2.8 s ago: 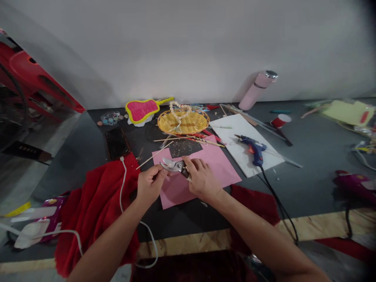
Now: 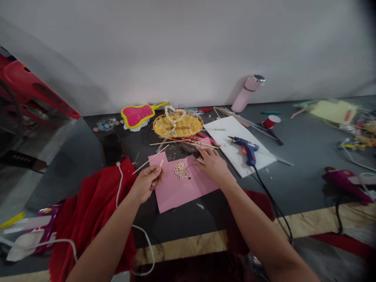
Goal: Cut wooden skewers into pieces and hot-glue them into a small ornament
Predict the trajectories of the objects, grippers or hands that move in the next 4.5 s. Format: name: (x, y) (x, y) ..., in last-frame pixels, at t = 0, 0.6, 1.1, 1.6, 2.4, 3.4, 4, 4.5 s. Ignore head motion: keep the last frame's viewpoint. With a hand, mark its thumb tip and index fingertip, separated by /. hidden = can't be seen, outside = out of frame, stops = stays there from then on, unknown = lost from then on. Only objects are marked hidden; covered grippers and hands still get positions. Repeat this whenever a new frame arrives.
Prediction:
yellow woven basket: (178, 125) (177, 123) (190, 116) stops
pink and yellow hand fan: (138, 116) (138, 116) (138, 116) (138, 116) (138, 116) (126, 115) stops
left hand: (161, 168)/(163, 173) (159, 167)/(163, 173) (160, 167)/(164, 172) (161, 165)/(163, 173) (164, 166)/(165, 172) (163, 164)/(164, 173) (161, 165)/(164, 174) (166, 172)/(169, 167)
right hand: (196, 161)/(199, 149) (185, 134)/(186, 134) (193, 128)/(195, 127) (153, 122)/(150, 118) unknown

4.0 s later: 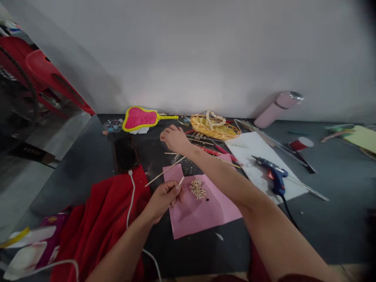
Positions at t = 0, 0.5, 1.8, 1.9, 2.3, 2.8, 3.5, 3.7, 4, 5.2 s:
short wooden skewer: (180, 183) (184, 187) (192, 190) (192, 191) (196, 196) (196, 198) (200, 205) (201, 206) (200, 206) (185, 189)
left hand: (181, 185)/(182, 194) (187, 194)/(187, 186) (185, 199)/(195, 190) (185, 199)/(196, 190) (191, 201)/(198, 196) (195, 203)/(198, 201) (201, 209)/(201, 206) (201, 210)/(202, 207) (201, 210)/(202, 206) (187, 195)/(186, 190)
right hand: (165, 139)/(163, 141) (208, 188)/(203, 188) (209, 196)/(207, 195) (208, 196)/(207, 195) (210, 200)/(206, 201) (207, 203)/(204, 200) (212, 210)/(206, 208) (212, 210)/(205, 208) (210, 211)/(205, 208) (224, 184)/(223, 183)

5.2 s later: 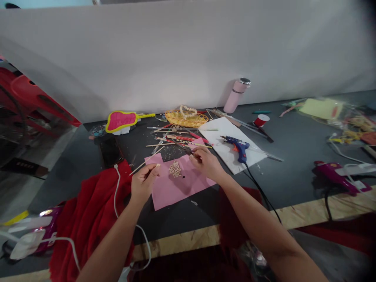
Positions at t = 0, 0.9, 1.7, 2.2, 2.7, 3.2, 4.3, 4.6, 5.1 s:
pruning shears: (195, 156) (173, 165) (174, 166) (175, 165) (190, 155) (194, 152) (196, 154) stops
short wooden skewer: (157, 166) (150, 163) (151, 164) (152, 164) (153, 165) (168, 175) (171, 178) (171, 177) (164, 174)
left hand: (158, 169)/(159, 168) (149, 166)/(152, 163) (151, 167)/(152, 164) (152, 167)/(153, 164) (154, 167)/(156, 165) (169, 177)/(171, 179) (171, 179)/(172, 181) (171, 179)/(171, 181) (166, 175)/(166, 177)
right hand: (192, 159)/(193, 159) (186, 175)/(178, 170) (187, 173)/(180, 170) (182, 175)/(182, 172) (188, 163)/(192, 159) (189, 162)/(189, 156) (176, 178)/(172, 178) (177, 177)/(172, 177) (185, 166)/(180, 164)

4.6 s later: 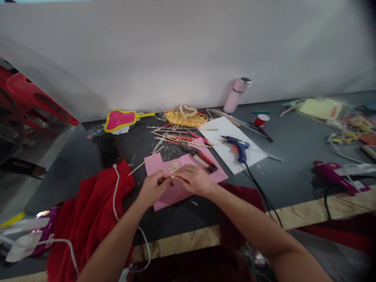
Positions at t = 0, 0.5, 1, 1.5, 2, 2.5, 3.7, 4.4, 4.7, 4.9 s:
pruning shears: (196, 154) (196, 154) (198, 154) (201, 139) (183, 154) (173, 165) (173, 168) (174, 168) (176, 165) (176, 165)
short wooden skewer: (171, 177) (164, 174) (163, 170) (160, 167) (154, 163) (155, 165) hidden (157, 170) stops
left hand: (171, 179)/(172, 181) (166, 175)/(166, 177) (164, 172)/(164, 174) (160, 170)/(161, 172) (156, 167)/(157, 167) (155, 167)/(157, 168) unknown
right hand: (177, 177)/(172, 177) (185, 166)/(180, 164) (197, 161)/(200, 158) (198, 151)/(199, 149) (188, 168)/(181, 160) (187, 176)/(177, 166) (185, 178)/(175, 160) (185, 176)/(176, 161) (185, 175)/(178, 157) (185, 175)/(178, 157)

